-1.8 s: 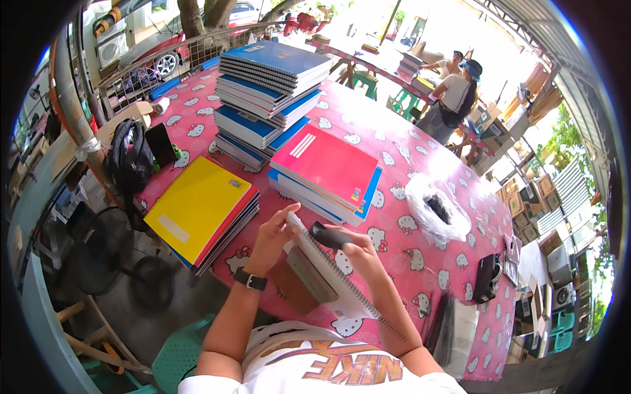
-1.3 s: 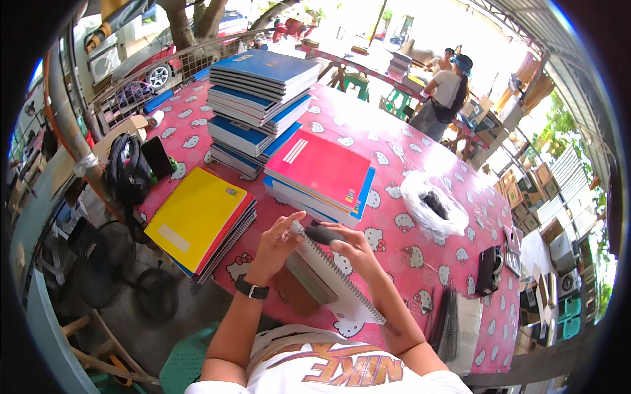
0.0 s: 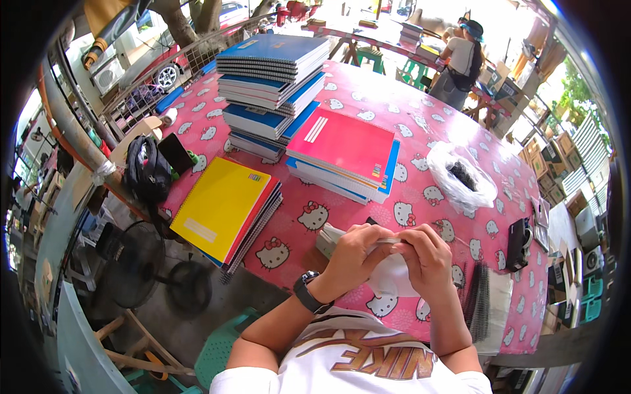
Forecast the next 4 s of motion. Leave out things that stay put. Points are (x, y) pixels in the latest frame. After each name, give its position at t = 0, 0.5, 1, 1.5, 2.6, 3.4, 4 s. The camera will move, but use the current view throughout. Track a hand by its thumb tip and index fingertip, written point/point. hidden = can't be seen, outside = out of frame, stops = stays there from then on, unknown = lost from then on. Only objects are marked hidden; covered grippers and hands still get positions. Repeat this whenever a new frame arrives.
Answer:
cream spiral notebook: (386, 268) (218, 213) (222, 208) stops
pink notebook: (341, 145) (341, 145) (341, 145) (350, 145) (362, 206) (329, 234) (332, 230)
bundle of black spiral coils: (478, 300) (478, 300) (478, 300) (478, 300) (478, 300) (484, 306) (460, 259)
left hand: (396, 250)/(392, 234) (253, 134)/(241, 145) unknown
right hand: (389, 253)/(400, 238) (357, 268)/(368, 238) (366, 226)/(365, 205) (374, 183)/(375, 182) (394, 249)/(396, 241) (444, 281)/(479, 268) (432, 256)/(452, 241)

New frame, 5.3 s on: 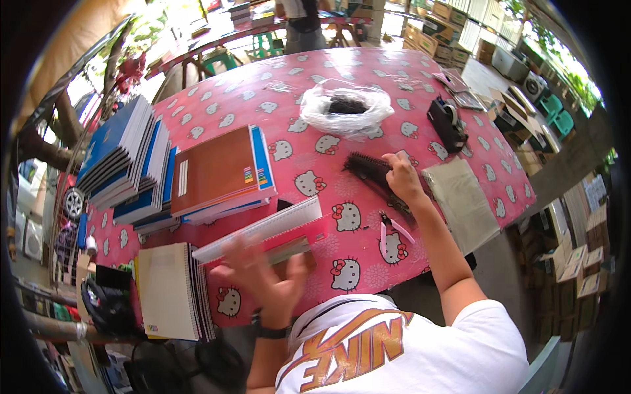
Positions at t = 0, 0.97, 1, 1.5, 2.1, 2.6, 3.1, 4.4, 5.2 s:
pink notebook: (271, 234) (255, 245) (254, 244) (253, 248) (255, 246) (250, 249) (257, 244) stops
black rubber pad: (284, 205) (284, 205) (284, 205) (284, 205) (284, 205) (288, 218) (367, 265) (331, 210) (322, 227)
black spiral coil: hidden (351, 201) (351, 202) (348, 223) (349, 239) (358, 244) (374, 218) (374, 230) (371, 233)
left hand: (297, 253)/(250, 236) (324, 215)/(311, 197) (324, 216)/(311, 199) (312, 241)/(319, 236) (328, 244)/(325, 237) (327, 245)/(323, 238) (330, 230)/(327, 224) (322, 237)/(301, 236) (306, 244)/(289, 240)
right hand: (389, 172)/(384, 158) (341, 209)/(330, 200) (340, 210)/(330, 201) (343, 231)/(329, 227) (342, 236)/(325, 220) (295, 230)/(277, 210) (390, 277)/(358, 262) (348, 206)/(329, 212) (348, 221)/(320, 231)

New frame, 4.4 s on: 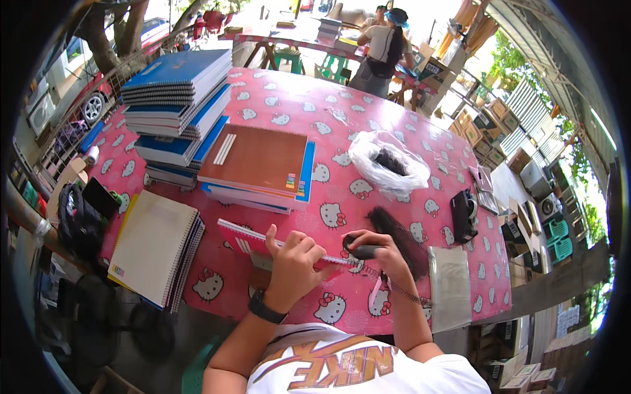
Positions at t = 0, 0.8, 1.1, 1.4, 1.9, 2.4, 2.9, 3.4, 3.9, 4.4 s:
pink notebook: (276, 246) (280, 247) (287, 249) (290, 247) (288, 252) (281, 254) (284, 260) (292, 260) (297, 259) (301, 263)
black rubber pad: (363, 248) (355, 259) (337, 249) (332, 242) (323, 239) (314, 236) (316, 237) (308, 242) (293, 233) (285, 234)
black spiral coil: (386, 281) (389, 282) (371, 275) (364, 271) (353, 272) (343, 266) (325, 264) (323, 266) (325, 264) (321, 273)
left hand: (339, 268)/(321, 259) (321, 268)/(310, 257) (308, 266)/(301, 251) (306, 262)/(297, 246) (302, 264)/(290, 239) (259, 236)/(226, 209) (251, 240)/(242, 235) (262, 246)/(252, 235) (254, 239)/(248, 226) (252, 239)/(246, 223)
right hand: (378, 252)/(352, 249) (377, 264)/(342, 262) (338, 258)/(328, 247) (327, 250)/(325, 240) (322, 245)/(316, 236) (314, 240)/(306, 235) (315, 245)/(307, 236) (307, 251)/(293, 239) (295, 238)/(282, 228) (300, 238)/(278, 231)

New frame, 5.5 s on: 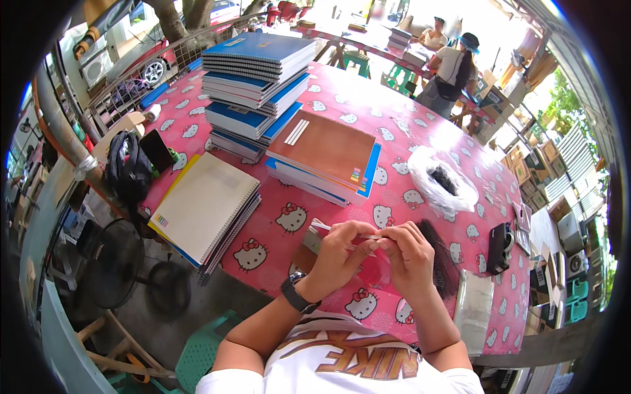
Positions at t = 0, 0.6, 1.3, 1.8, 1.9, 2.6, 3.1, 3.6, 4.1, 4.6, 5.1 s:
pink notebook: (370, 266) (197, 205) (200, 206) (197, 213) (198, 212) (198, 211) (203, 207) stops
brown notebook: (322, 149) (322, 149) (322, 149) (322, 149) (322, 149) (322, 149) (323, 147) (318, 211) (378, 209) (348, 241) (351, 243)
left hand: (372, 239)/(371, 233) (141, 220)/(139, 224) (144, 218)/(152, 208) (143, 217)/(155, 212) (144, 217)/(157, 210) (142, 216)/(143, 210) (197, 228)/(195, 221) (261, 203)/(286, 205) (316, 209)/(323, 188) (300, 224)/(304, 210) (209, 269)/(188, 264)
right hand: (374, 245)/(384, 236) (405, 225)/(406, 216) (251, 180)/(259, 174) (246, 184)/(246, 183) (245, 184)/(244, 181) (248, 185)/(248, 176) (332, 182)/(333, 174) (360, 250)/(349, 239) (398, 264)/(405, 252) (364, 283)/(367, 272) (390, 278)/(384, 264)

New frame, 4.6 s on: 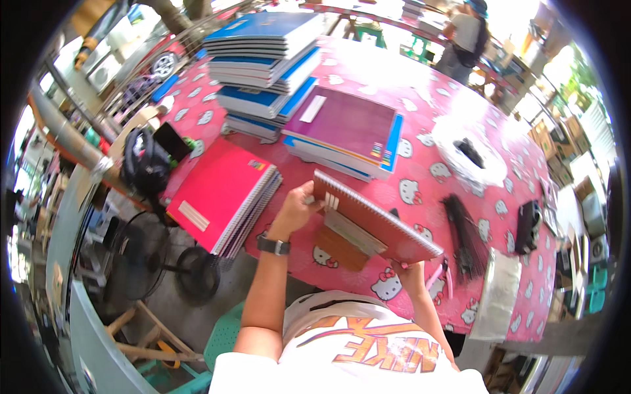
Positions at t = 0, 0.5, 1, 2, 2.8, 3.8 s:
brown notebook: (373, 219) (377, 220) (377, 219) (377, 219) (344, 216) (354, 210)
left hand: (322, 203)/(326, 188) (233, 254)/(212, 249) (235, 258)/(221, 263) (231, 265)/(216, 263) (307, 168)/(311, 163) (413, 256)/(415, 244)
right hand: (391, 262)/(393, 251) (417, 257)/(411, 242) (412, 248)/(413, 238) (423, 248)/(423, 238) (428, 237)/(426, 231) (477, 223)/(479, 209)

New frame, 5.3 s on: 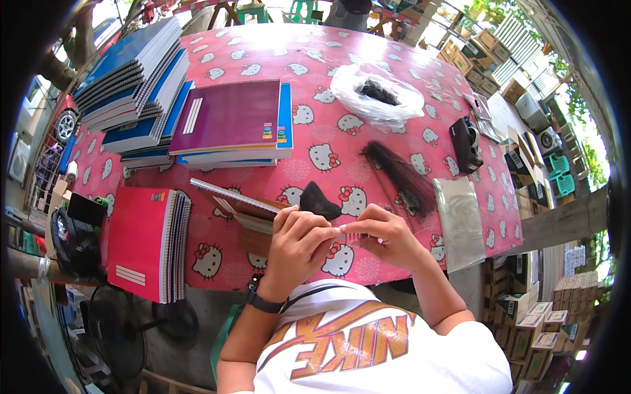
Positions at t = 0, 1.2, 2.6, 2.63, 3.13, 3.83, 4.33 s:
black rubber pad: (317, 201) (317, 201) (317, 201) (317, 201) (317, 201) (336, 193) (326, 195)
black spiral coil: (359, 236) (369, 229) (359, 228) (359, 228) (365, 250) (367, 245) (371, 241)
left hand: (331, 238)/(337, 231) (330, 231)/(334, 233) (336, 225)/(339, 218) (336, 225)/(339, 217) (340, 246)/(337, 237) (341, 236)/(338, 227) (341, 234)/(342, 227)
right hand: (354, 241)/(344, 229) (355, 234)/(349, 223) (352, 236)/(350, 222) (353, 233)/(350, 219) (349, 211)/(344, 198) (326, 214)/(329, 184) (325, 211)/(326, 177)

